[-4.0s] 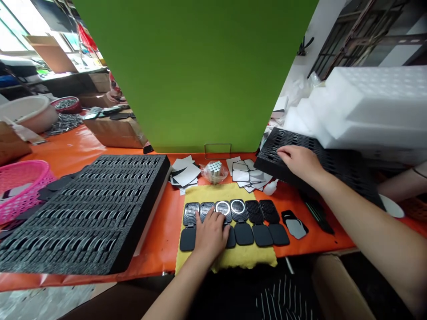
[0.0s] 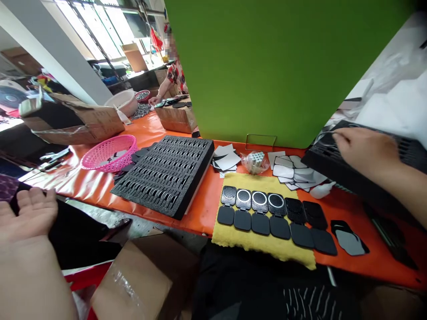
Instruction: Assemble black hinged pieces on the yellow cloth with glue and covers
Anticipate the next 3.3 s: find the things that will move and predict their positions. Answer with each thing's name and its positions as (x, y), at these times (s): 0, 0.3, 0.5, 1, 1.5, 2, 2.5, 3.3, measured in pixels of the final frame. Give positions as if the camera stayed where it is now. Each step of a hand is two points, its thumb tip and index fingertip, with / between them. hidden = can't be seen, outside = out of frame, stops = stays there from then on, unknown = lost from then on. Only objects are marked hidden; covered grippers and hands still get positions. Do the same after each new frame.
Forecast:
silver metal ring: hidden (232, 185) (229, 193) stops
silver metal ring: hidden hidden hidden hidden hidden (325, 142) (295, 202) (295, 203)
right hand: (334, 138)/(327, 137) (234, 181)/(231, 184) (228, 185)/(227, 188) (247, 179)/(243, 178) (335, 146)/(334, 148) (331, 144)/(330, 143) (298, 194)/(296, 197) (324, 183)/(314, 178)

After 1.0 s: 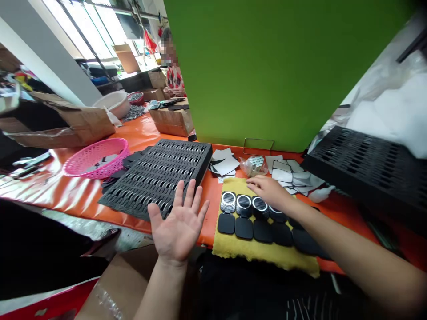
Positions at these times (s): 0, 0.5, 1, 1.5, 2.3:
silver metal ring: hidden hidden (325, 148) (295, 208) (296, 209)
left hand: (153, 205)/(181, 182) (199, 198)/(204, 191) (256, 222)/(258, 215) (315, 255)/(302, 227) (315, 246)/(303, 224)
right hand: (248, 185)/(243, 184) (332, 152)/(330, 153) (330, 151)/(328, 149) (298, 200)/(296, 203) (326, 189)/(314, 184)

